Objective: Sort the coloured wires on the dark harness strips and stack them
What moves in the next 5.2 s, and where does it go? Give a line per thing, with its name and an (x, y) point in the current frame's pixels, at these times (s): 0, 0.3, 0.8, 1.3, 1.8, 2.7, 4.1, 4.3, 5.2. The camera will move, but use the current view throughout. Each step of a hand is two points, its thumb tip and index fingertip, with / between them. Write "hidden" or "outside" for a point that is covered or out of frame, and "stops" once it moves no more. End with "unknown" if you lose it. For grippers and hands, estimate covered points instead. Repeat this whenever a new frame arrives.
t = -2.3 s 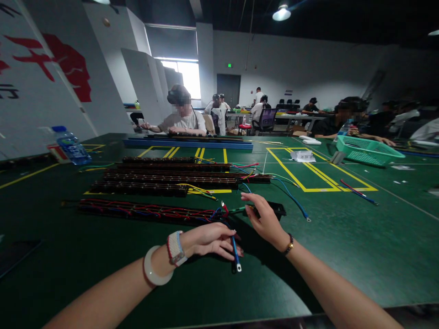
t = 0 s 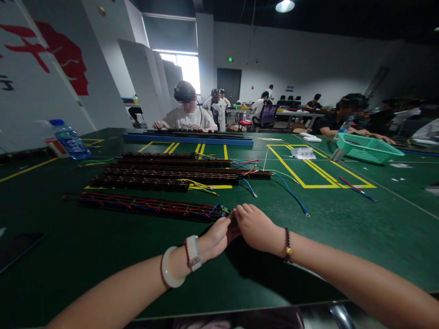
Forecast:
left hand: (237, 215)/(238, 216) (237, 213)/(240, 218) (234, 214)/(238, 219) (235, 215)/(238, 219) (235, 214)/(241, 221) (228, 220)/(230, 217) (233, 224)/(227, 238) unknown
right hand: (237, 225)/(237, 219) (248, 219)/(257, 227) (247, 199)/(253, 199) (242, 198)/(244, 197) (251, 234)/(239, 227) (192, 201)/(194, 203) (246, 202)/(236, 196) (229, 218)/(212, 213) (238, 215)/(237, 210)

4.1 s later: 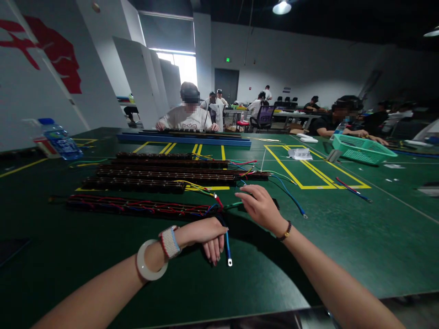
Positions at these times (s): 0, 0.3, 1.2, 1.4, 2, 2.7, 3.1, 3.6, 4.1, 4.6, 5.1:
right hand: (243, 205)/(233, 198) (225, 221)/(208, 216) (236, 217)/(234, 212) (235, 217)/(236, 215) (237, 218)/(236, 221) (243, 215)/(247, 225) (245, 216)/(247, 221) (242, 199)/(244, 200) (238, 197)/(235, 198) (245, 239)/(232, 232) (212, 185)/(215, 191)

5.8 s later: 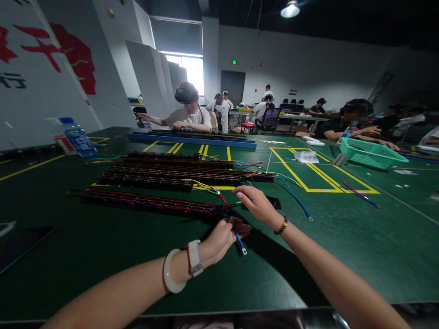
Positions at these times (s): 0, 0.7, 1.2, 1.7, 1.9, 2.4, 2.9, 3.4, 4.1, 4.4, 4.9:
left hand: (237, 219)/(240, 221) (233, 225)/(222, 233) (210, 226)/(207, 230) (179, 219)/(180, 199) (179, 218)/(180, 199) (178, 218)/(181, 199) (176, 216)/(180, 198) (233, 220)/(238, 226) (239, 206)/(249, 206) (241, 210)/(249, 211) (239, 212)/(243, 217)
right hand: (238, 195)/(233, 194) (248, 209)/(239, 202) (228, 231)/(219, 217) (227, 217)/(222, 206) (235, 216)/(227, 208) (233, 220)/(225, 202) (233, 215)/(237, 208) (238, 213)/(236, 213) (237, 222)/(232, 208) (242, 210)/(243, 215) (245, 203)/(245, 203)

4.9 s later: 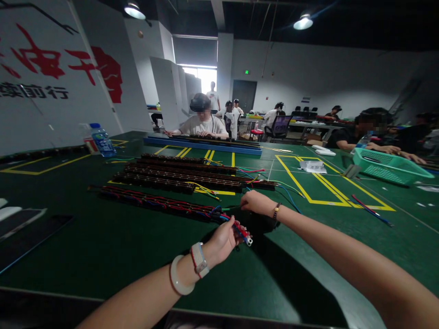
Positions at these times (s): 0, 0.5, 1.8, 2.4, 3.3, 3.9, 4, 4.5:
left hand: (235, 218)/(239, 223) (236, 217)/(240, 224) (236, 225)/(241, 221) (234, 221)/(236, 227) (229, 219)/(223, 238) (225, 232)/(225, 241) (226, 231)/(226, 240) (229, 225)/(229, 242)
right hand: (243, 209)/(243, 210) (241, 207)/(237, 202) (198, 206)/(200, 206) (251, 212)/(246, 211) (249, 211)/(244, 207) (225, 227)/(233, 212) (228, 230)/(237, 218) (233, 227)/(235, 220)

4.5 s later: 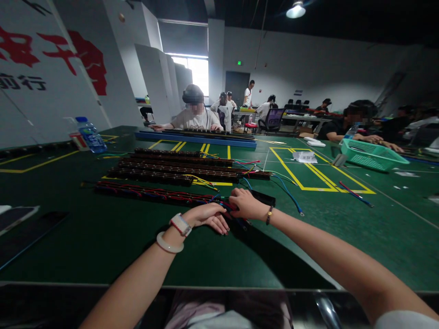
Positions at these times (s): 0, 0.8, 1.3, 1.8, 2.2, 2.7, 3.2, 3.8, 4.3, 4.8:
left hand: (228, 212)/(228, 227) (232, 205)/(236, 208) (230, 202)/(233, 205) (229, 204)/(234, 207) (227, 205)/(232, 209) (228, 204)/(233, 209) (228, 208)/(234, 209) (230, 209)/(232, 208) (231, 207)/(234, 216) (230, 216)/(223, 229)
right hand: (231, 214)/(233, 207) (231, 209)/(237, 207) (230, 212)/(228, 204) (243, 208)/(242, 207) (245, 193)/(243, 195) (240, 198)/(232, 193) (238, 196)/(233, 198) (198, 183)/(200, 185) (237, 200)/(234, 194) (239, 200)/(233, 195)

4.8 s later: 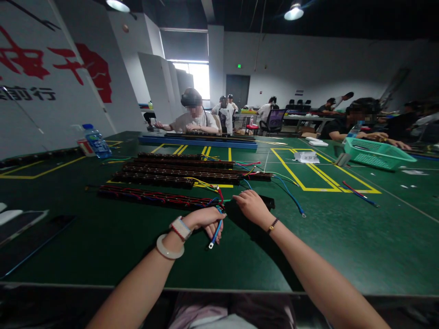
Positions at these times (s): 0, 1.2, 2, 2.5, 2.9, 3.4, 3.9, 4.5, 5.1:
dark harness strip with red, blue and green wires and black socket: (156, 198) (161, 200) (162, 190) (157, 185) (155, 190) (156, 191) stops
left hand: (230, 217)/(223, 231) (186, 209)/(190, 198) unknown
right hand: (239, 202)/(233, 197) (226, 209)/(223, 206) (215, 199)/(216, 194) (199, 169)/(203, 161) (186, 159)/(192, 153) (183, 167)/(185, 158) (182, 166)/(188, 161) (183, 167)/(192, 165) (181, 164)/(192, 168)

